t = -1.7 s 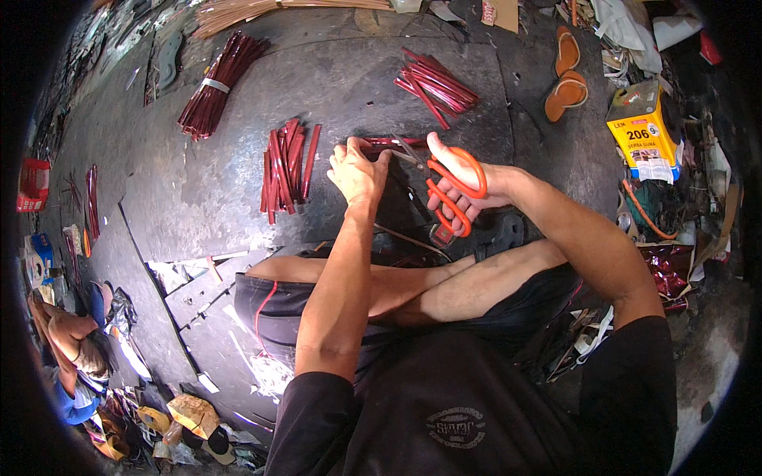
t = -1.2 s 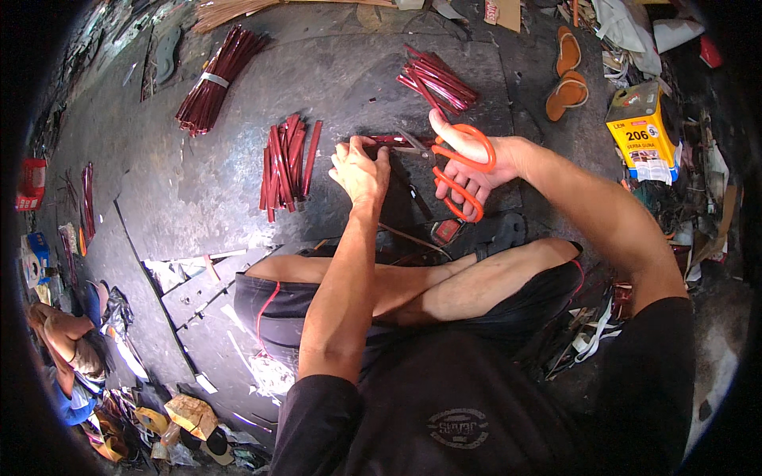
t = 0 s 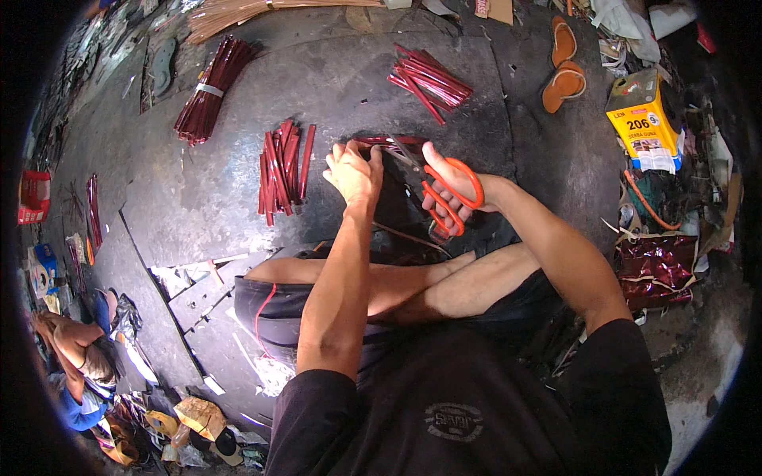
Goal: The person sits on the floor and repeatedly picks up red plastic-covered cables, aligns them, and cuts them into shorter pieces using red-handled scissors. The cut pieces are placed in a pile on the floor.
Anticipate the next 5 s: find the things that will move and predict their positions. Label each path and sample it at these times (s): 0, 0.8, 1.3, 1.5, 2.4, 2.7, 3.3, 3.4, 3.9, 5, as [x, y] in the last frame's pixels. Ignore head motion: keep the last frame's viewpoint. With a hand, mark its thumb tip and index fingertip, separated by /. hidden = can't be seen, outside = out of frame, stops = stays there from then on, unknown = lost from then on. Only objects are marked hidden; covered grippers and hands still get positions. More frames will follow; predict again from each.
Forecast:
red-handled scissors: [437, 183] [450, 180] [449, 181] [447, 184] [443, 194] [454, 183] [479, 139] [474, 138] [495, 128] [490, 129]
left hand: [375, 151]/[363, 150] [374, 151]/[364, 151] [341, 148]/[334, 141] [343, 150]/[338, 144] [351, 155]/[342, 151] [349, 155]/[343, 149] [356, 127]/[352, 113] [356, 128]/[352, 116] [356, 134]/[354, 129] [342, 144]/[345, 132]
right hand: [434, 145]/[435, 212] [450, 138]/[448, 208] [446, 141]/[444, 208] [446, 146]/[439, 210] [442, 159]/[434, 221] [458, 145]/[439, 209] [489, 111]/[455, 157] [479, 115]/[455, 156] [484, 132]/[506, 131] [420, 139]/[419, 137]

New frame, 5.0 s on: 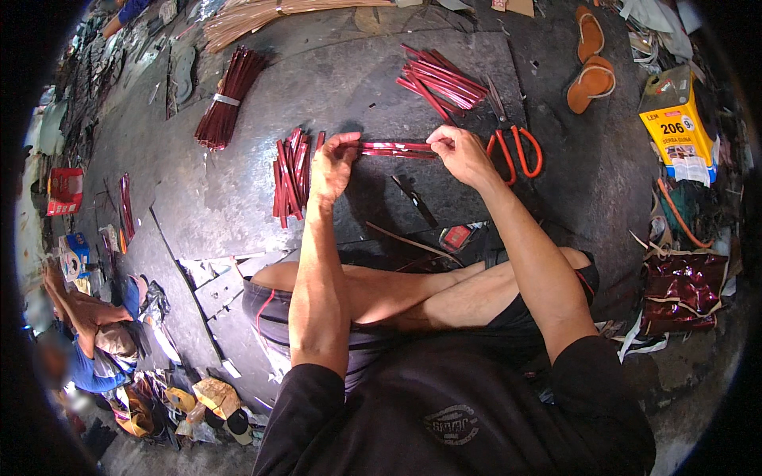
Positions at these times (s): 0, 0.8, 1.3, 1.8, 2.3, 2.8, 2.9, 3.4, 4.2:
shiny red plastic strip: [395, 146] [397, 148] [397, 148] [398, 148] [397, 148] [397, 147] [398, 147] [395, 148] [400, 84]
left hand: [355, 150]/[357, 137] [364, 147]/[354, 147] [355, 145]/[350, 149] [352, 143]/[349, 147] [350, 144]/[350, 146] [326, 145]/[335, 145] [326, 145]/[334, 145] [355, 146]/[349, 147] [373, 125]/[368, 124]
right hand: [434, 144]/[433, 142] [433, 149]/[433, 144] [435, 143]/[432, 141] [439, 141]/[433, 139] [436, 142]/[433, 139] [436, 142]/[433, 140] [436, 143]/[433, 140] [432, 152]/[433, 143] [438, 114]/[443, 106]

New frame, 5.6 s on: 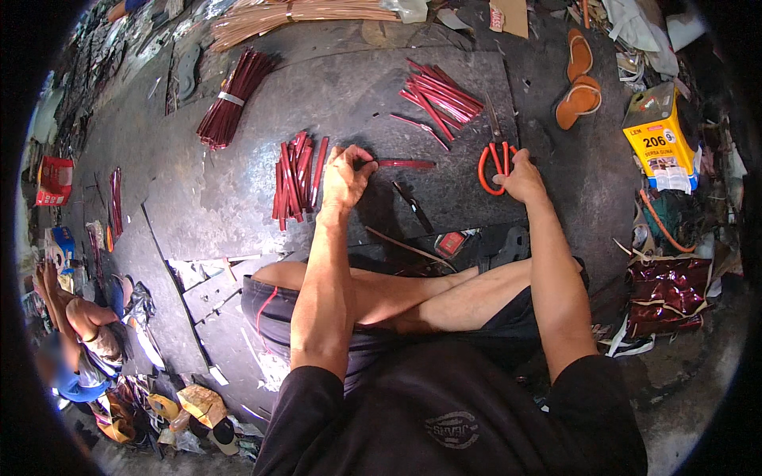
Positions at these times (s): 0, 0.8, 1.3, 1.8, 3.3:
red-handled scissors: [498, 149] [439, 204] [430, 202] [430, 201] [426, 193]
right hand: [497, 177]/[519, 155] [457, 171]/[432, 230] [445, 168]/[427, 232] [445, 168]/[427, 230] [435, 152]/[424, 222]

